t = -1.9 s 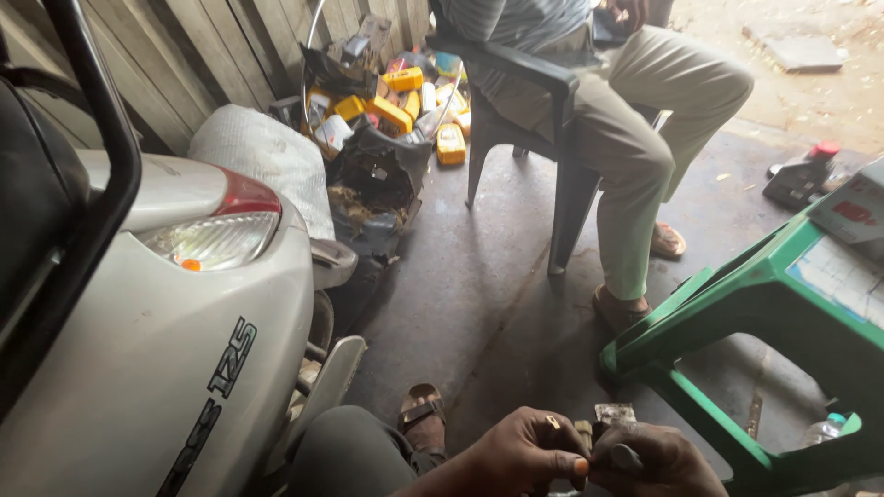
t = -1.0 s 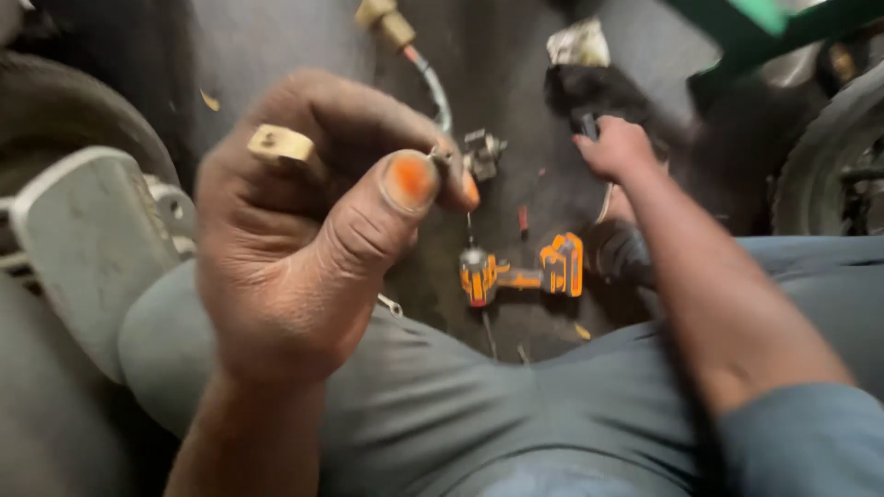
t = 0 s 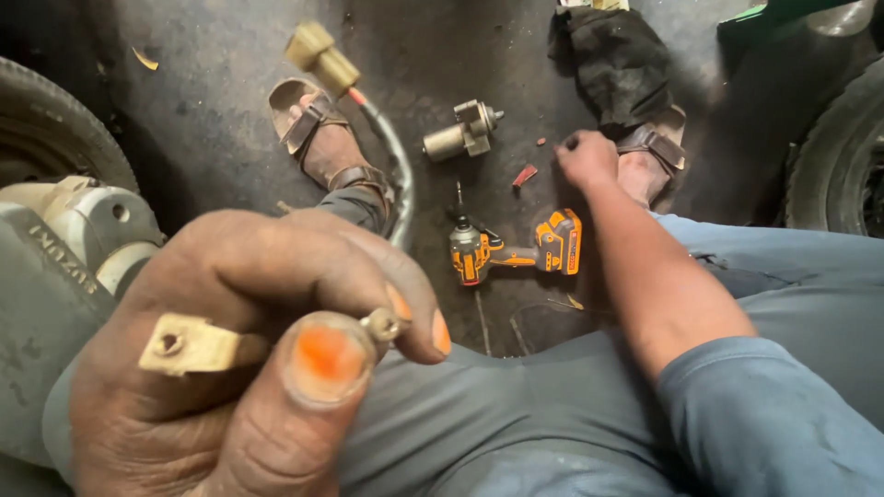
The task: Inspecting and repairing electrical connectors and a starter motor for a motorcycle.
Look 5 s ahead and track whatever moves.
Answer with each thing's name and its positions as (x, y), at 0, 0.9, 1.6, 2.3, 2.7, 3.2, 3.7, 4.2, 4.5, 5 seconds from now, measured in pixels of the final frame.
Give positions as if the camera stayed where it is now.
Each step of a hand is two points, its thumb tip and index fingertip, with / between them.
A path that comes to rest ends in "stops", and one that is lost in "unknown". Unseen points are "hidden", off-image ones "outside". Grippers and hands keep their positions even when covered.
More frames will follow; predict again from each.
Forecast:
black cable harness with cream connector and metal terminals: (396, 159) (420, 296) (326, 295) (329, 287) (318, 308) (329, 343) (383, 280) (340, 339) (339, 313) (371, 302)
reddish strip of sandpaper: hidden hidden (592, 494) outside outside (542, 349) (498, 410) outside outside outside
left hand: (352, 330)/(364, 312) (439, 299)/(450, 307) (374, 405)/(410, 372) (418, 425)/(446, 408) (405, 466)/(434, 444) outside (364, 481)/(425, 436) outside outside/(439, 487) (373, 493)/(430, 460)

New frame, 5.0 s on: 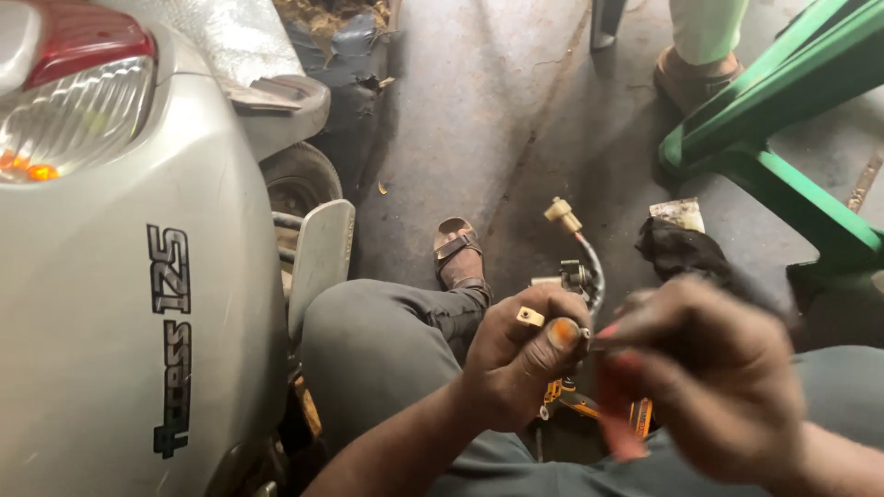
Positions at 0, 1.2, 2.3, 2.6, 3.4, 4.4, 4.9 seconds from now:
black cable harness with cream connector and metal terminals: (594, 266) (606, 280) (550, 262) (527, 261) (495, 259) (600, 300) (586, 273)
reddish strip of sandpaper: (615, 393) (617, 362) (681, 282) (639, 319) (644, 313) (586, 371) (554, 354)
left hand: (573, 335)/(588, 347) (556, 326)/(570, 351) (548, 358)/(553, 336) (548, 359)/(545, 337) (554, 360)/(547, 349) (568, 390)/(581, 371) (575, 387)/(573, 376)
right hand: (624, 333)/(615, 324) (616, 336)/(610, 324) (690, 298)/(671, 275) (655, 330)/(631, 303) (656, 330)/(639, 310) (606, 376)/(603, 367) (586, 367)/(580, 353)

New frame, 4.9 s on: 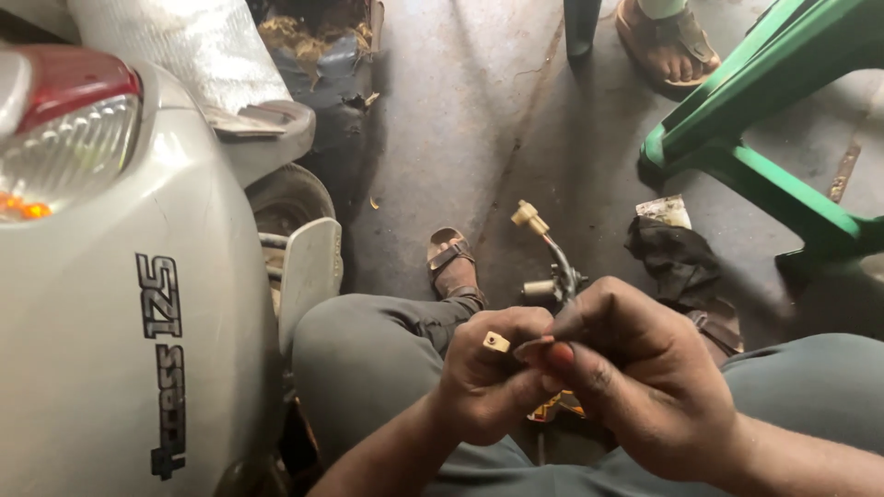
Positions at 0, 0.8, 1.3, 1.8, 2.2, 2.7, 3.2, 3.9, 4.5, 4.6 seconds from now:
black cable harness with cream connector and metal terminals: (564, 268) (552, 260) (566, 268) (581, 283) (587, 294) (523, 267) (516, 252) (542, 260) (563, 261) (555, 272)
reddish strip of sandpaper: (536, 349) (555, 354) (579, 310) (615, 348) (625, 349) (565, 369) (547, 341) (550, 353) (572, 369) (562, 378)
left hand: (558, 380)/(557, 370) (579, 379)/(578, 369) (589, 414)/(586, 400) (574, 385)/(573, 371) (564, 386)/(571, 372) (577, 391)/(577, 371) (586, 391)/(579, 379) (577, 389)/(576, 382) (570, 380)/(565, 368) (571, 380)/(567, 367)
right hand: (567, 359)/(561, 346) (584, 364)/(579, 355) (598, 333)/(593, 316) (625, 355)/(622, 335) (637, 355)/(634, 334) (589, 375)/(587, 353) (577, 358)/(576, 336) (583, 366)/(577, 345) (600, 373)/(595, 355) (589, 380)/(583, 361)

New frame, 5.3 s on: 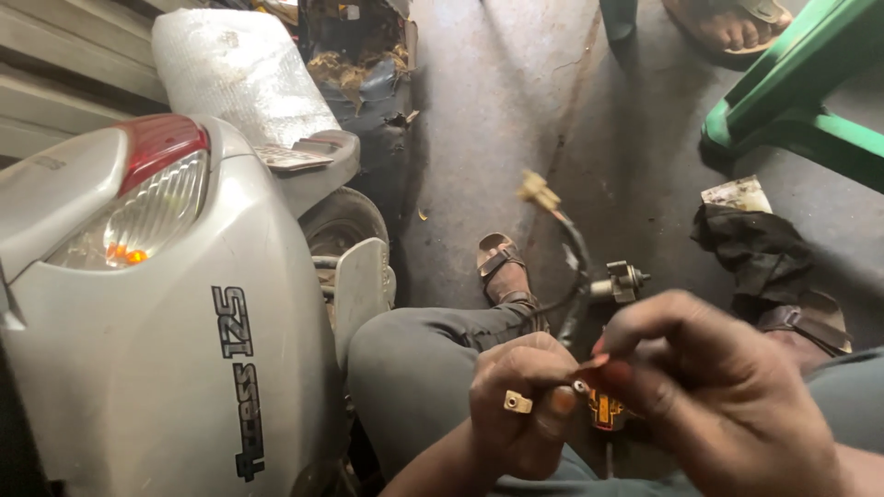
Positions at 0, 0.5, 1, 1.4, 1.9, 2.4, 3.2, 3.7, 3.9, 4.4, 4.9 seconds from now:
black cable harness with cream connector and metal terminals: (579, 269) (559, 257) (576, 304) (562, 329) (571, 339) (565, 330) (572, 338) (562, 321) (622, 399) (601, 395) (577, 415)
reddish strip of sandpaper: (591, 370) (574, 380) (610, 356) (587, 337) (595, 361) (571, 355) (578, 397) (549, 392) (599, 304) (649, 343) (709, 349)
left hand: (572, 389)/(575, 372) (587, 382)/(573, 369) (573, 371)/(548, 361) (586, 393)/(571, 376) (577, 395)/(562, 378) (591, 390)/(568, 386) (589, 409)/(570, 394) (594, 411)/(573, 399) (593, 412)/(574, 401) (590, 416)/(577, 400) (591, 442)/(580, 425)
right hand: (613, 374)/(602, 357) (607, 381)/(601, 360) (637, 366)/(630, 344) (606, 360)/(600, 344) (613, 363)/(603, 340) (596, 361)/(587, 338) (609, 386)/(598, 363) (588, 397)/(581, 370) (619, 330)/(606, 314) (652, 348)/(660, 332) (710, 355)/(728, 344)

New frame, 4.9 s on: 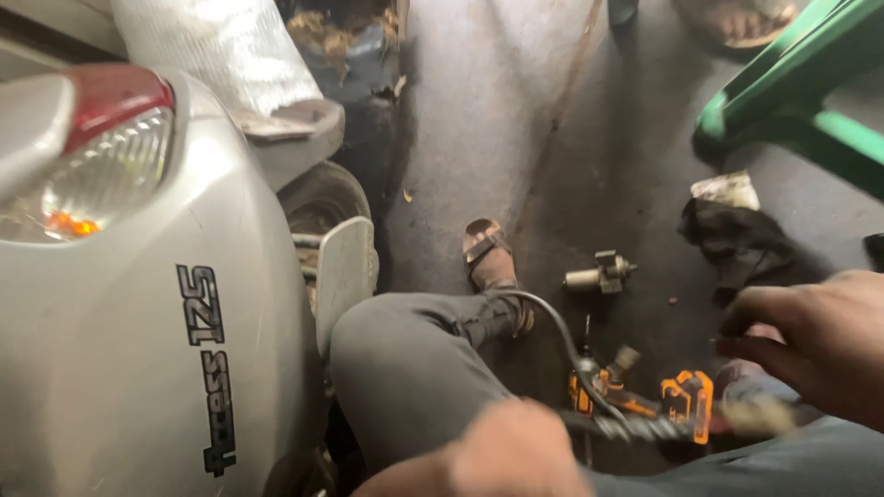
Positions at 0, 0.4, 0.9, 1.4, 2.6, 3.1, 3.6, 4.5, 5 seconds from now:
black cable harness with cream connector and metal terminals: (615, 421) (601, 347) (615, 304) (619, 318) (845, 308) (835, 306) (844, 272) (663, 214) (659, 159)
metal starter motor: (598, 273) (598, 273) (598, 273) (598, 273) (598, 264) (604, 265) (618, 239) (640, 307) (633, 293)
left hand: (629, 453)/(620, 435) (638, 421)/(637, 399) (632, 340)/(641, 312) (603, 264)/(607, 258) (589, 300)/(581, 259) (605, 300)/(584, 267) (613, 264)/(607, 224) (536, 253)/(570, 237) (572, 240)/(638, 240)
right hand: (722, 349)/(740, 337) (727, 347)/(716, 314) (658, 340)/(646, 318) (688, 279)/(669, 263) (834, 325)/(825, 297) (835, 332)/(837, 300) (833, 247)/(828, 229) (665, 210)/(642, 202) (654, 176)/(654, 168)

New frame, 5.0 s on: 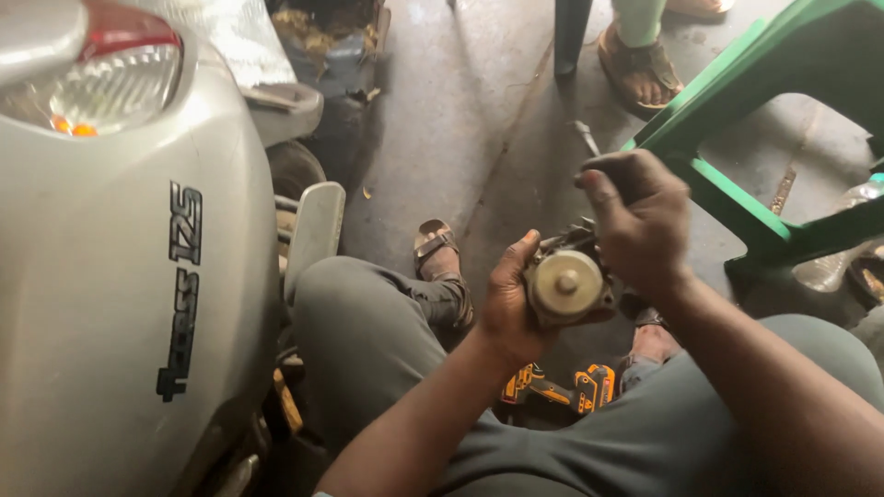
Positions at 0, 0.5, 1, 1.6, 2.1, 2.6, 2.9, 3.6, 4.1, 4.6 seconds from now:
black cable harness with cream connector and metal terminals: (597, 159) (648, 224) (646, 224) (618, 252) (612, 222) (606, 267) (580, 294) (587, 299) (520, 379) (537, 306)
metal starter motor: (568, 280) (500, 275) (508, 282) (391, 350) (290, 451) (287, 438) (303, 438) (332, 427) (342, 420) (303, 377)
left hand: (522, 227)/(576, 229) (452, 227)/(496, 221) (446, 233)/(506, 231) (401, 327)/(385, 268) (380, 425)/(303, 399) (393, 424)/(288, 377) (390, 411)/(270, 384) (407, 411)/(309, 368) (381, 434)/(371, 315) (397, 379)/(302, 339)
right hand: (593, 171)/(593, 167) (683, 261)/(662, 251) (686, 249)/(666, 242) (649, 260)/(634, 253) (635, 234)/(612, 250) (652, 289)/(627, 286) (620, 316)/(606, 309) (636, 327)/(625, 313) (561, 423)/(555, 408) (594, 329)/(574, 323)

